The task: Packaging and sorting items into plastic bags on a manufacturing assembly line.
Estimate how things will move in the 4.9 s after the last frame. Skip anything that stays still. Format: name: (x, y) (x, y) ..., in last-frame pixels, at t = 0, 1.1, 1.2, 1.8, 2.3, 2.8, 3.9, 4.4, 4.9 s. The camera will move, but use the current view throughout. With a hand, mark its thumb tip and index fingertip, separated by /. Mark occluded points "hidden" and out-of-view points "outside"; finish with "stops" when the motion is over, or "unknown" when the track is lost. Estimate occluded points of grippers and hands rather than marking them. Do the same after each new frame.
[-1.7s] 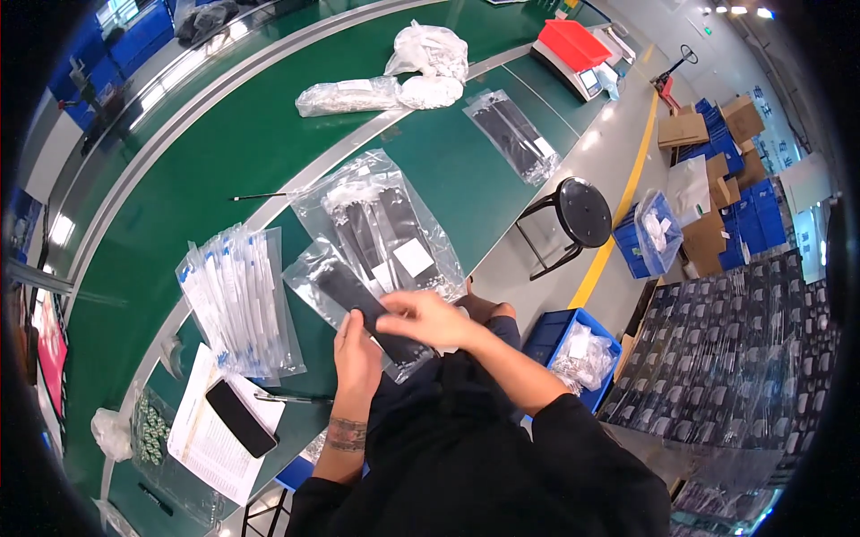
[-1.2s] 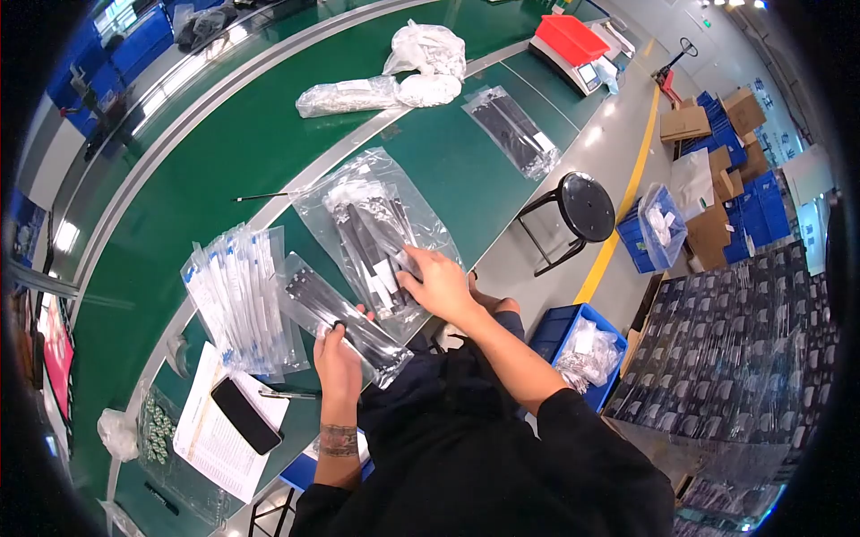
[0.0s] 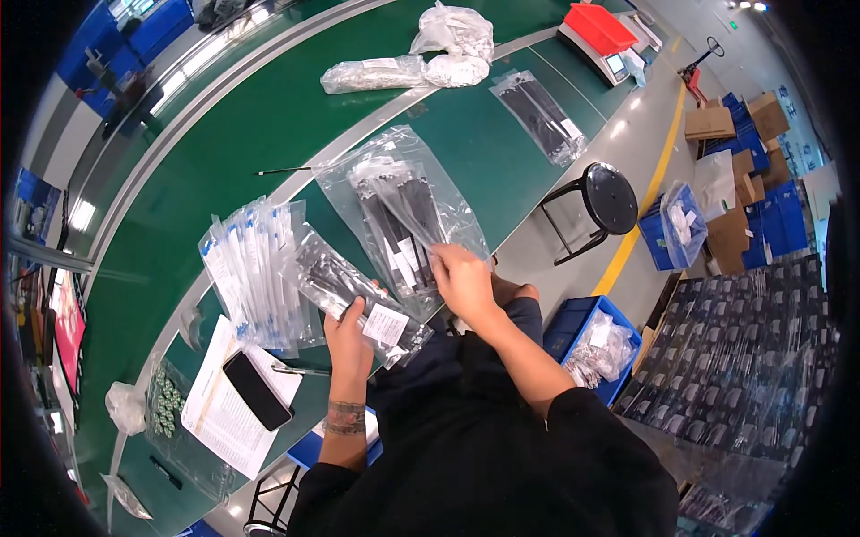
stack of bagged black cable ties: (356, 298) (358, 307) (356, 306) (358, 293) (359, 296) (348, 331) (364, 352) (370, 344) (376, 340)
packet of black cable ties: hidden (452, 216) (449, 217) (405, 307) (421, 301) (358, 336) (488, 264) (548, 270) (532, 268)
left hand: (359, 299)/(353, 280) (382, 314)/(358, 292) (378, 314)/(354, 293) (371, 310)/(364, 292) (355, 310)/(369, 306) (345, 330)/(348, 310) (335, 331)/(354, 317) (345, 326)/(368, 313) (349, 319)/(369, 306)
right hand: (430, 266)/(433, 249) (458, 249)/(458, 222) (462, 248)/(459, 219) (409, 326)/(405, 312) (426, 300)/(420, 290) (380, 334)/(376, 306) (549, 225)/(538, 237) (570, 205)/(563, 218) (548, 203)/(539, 218)

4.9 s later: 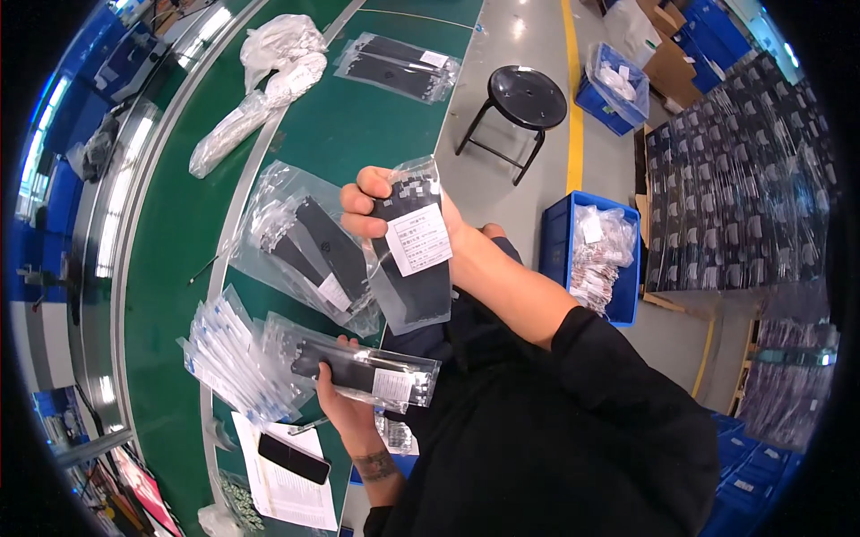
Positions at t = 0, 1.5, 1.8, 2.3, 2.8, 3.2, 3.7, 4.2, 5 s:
stack of bagged black cable ties: (352, 368) (345, 366) (328, 364) (342, 373) (333, 366) (346, 376) (345, 371) (343, 373) (332, 378)
left hand: (316, 365)/(332, 340) (339, 361)/(333, 341) (329, 358)/(334, 340) (358, 367)/(333, 351) (339, 361)/(333, 344) (346, 365)/(337, 351) (343, 360)/(335, 346) (341, 364)/(330, 352) (319, 372)/(334, 349)
right hand: (389, 173)/(388, 193) (382, 306)/(372, 298) (405, 391)/(392, 382) (377, 304)/(347, 286) (403, 371)/(396, 363) (381, 324)/(361, 310) (393, 292)/(374, 282) (370, 365)/(352, 347) (402, 391)/(386, 390)

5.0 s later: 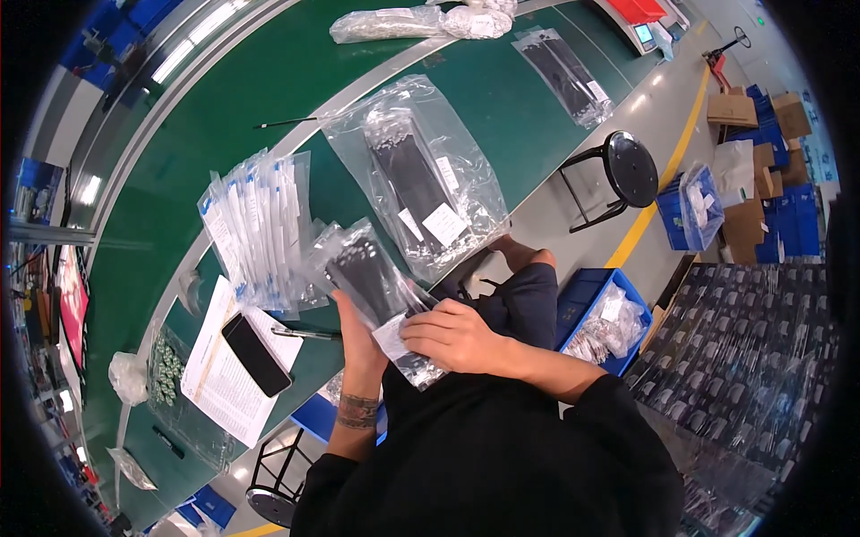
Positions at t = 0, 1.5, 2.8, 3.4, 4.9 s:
stack of bagged black cable ties: (380, 298) (389, 296) (514, 98) (509, 103) (509, 103)
left hand: (352, 285)/(377, 271) (346, 281)/(383, 260) (414, 288)/(429, 262) (372, 262)/(376, 252) (374, 261)/(389, 250)
right hand: (427, 348)/(415, 338) (455, 352)/(442, 344) (535, 126)/(543, 103) (426, 252)/(417, 211) (440, 288)/(442, 281)

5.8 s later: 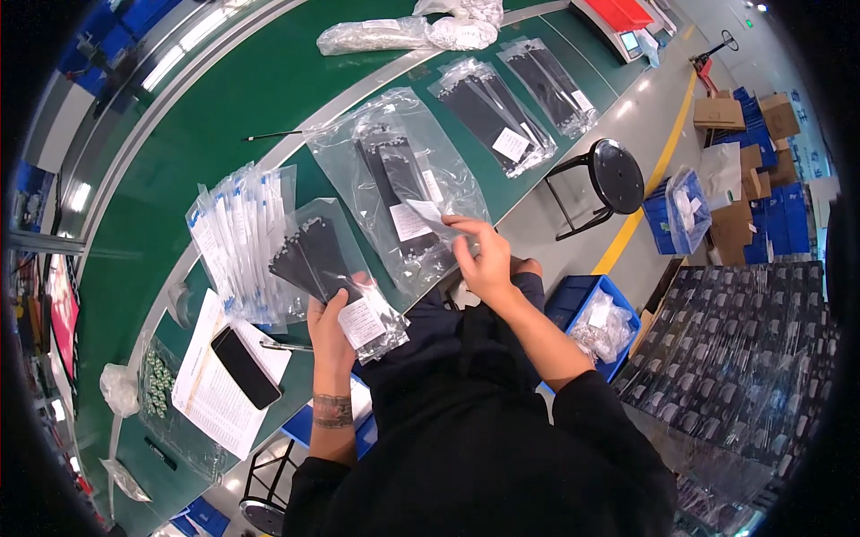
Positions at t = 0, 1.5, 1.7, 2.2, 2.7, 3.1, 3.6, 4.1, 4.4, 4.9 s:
stack of bagged black cable ties: (336, 279) (351, 286) (357, 277) (344, 293) (357, 289) (347, 289) (348, 300) (380, 283) (405, 308) (424, 343)
left hand: (344, 291)/(340, 270) (357, 296)/(345, 265) (353, 282)/(354, 266) (350, 300)/(343, 276) (352, 288)/(352, 269) (355, 294)/(344, 270) (349, 302)/(340, 274) (382, 290)/(382, 277) (427, 323)/(422, 304) (439, 390)/(440, 360)
right hand: (453, 236)/(457, 225) (461, 275)/(446, 255) (415, 337)/(401, 319) (449, 285)/(430, 259) (449, 285)/(450, 271) (417, 360)/(412, 346) (427, 207)/(446, 183) (430, 319)/(434, 273) (457, 339)/(463, 295) (425, 382)/(422, 352)

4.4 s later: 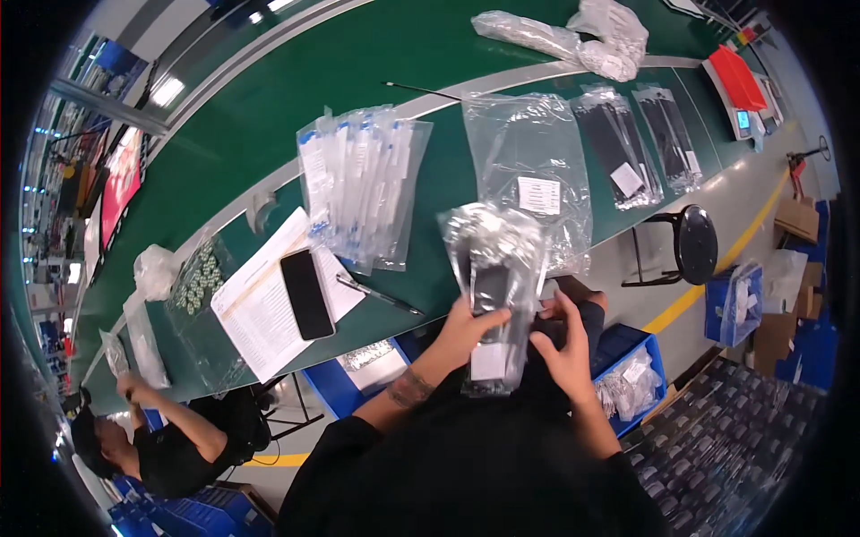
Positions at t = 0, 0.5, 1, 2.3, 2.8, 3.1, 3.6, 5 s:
stack of bagged black cable ties: (494, 293) (516, 332) (546, 334) (475, 271) (573, 246) (821, 201) (806, 358) (611, 139)
left hand: (510, 313)/(510, 294) (494, 380)/(503, 353) (509, 372)/(531, 350) (465, 290)/(466, 257) (468, 269)/(483, 257) (460, 288)/(464, 268) (460, 280)/(459, 262) (473, 274)/(473, 265)
right hand: (532, 338)/(551, 300) (491, 367)/(495, 339) (512, 346)/(496, 303) (500, 345)/(481, 306) (560, 293)/(560, 259) (760, 314)/(766, 264) (790, 318)/(808, 289) (623, 175)/(642, 173)

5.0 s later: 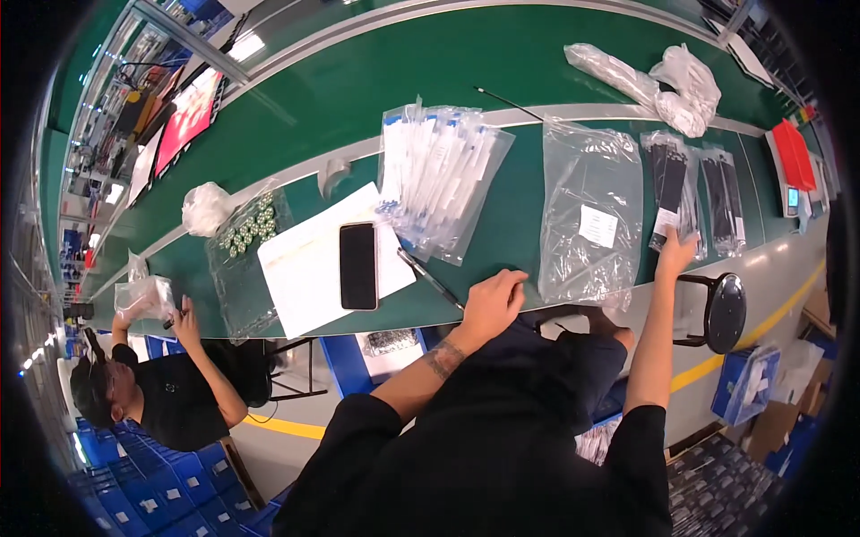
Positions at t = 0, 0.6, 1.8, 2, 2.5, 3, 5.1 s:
left hand: (520, 284)/(522, 276) (443, 300)/(444, 295) (429, 284)/(423, 277) (431, 284)/(425, 277) (442, 289)/(437, 281) (455, 283)/(447, 279) (453, 283)/(447, 282)
right hand: (672, 225)/(689, 227) (670, 223)/(694, 231) (652, 225)/(677, 218) (656, 227)/(693, 221) (668, 212)/(685, 204) (676, 204)/(694, 195) (676, 208)/(691, 201)

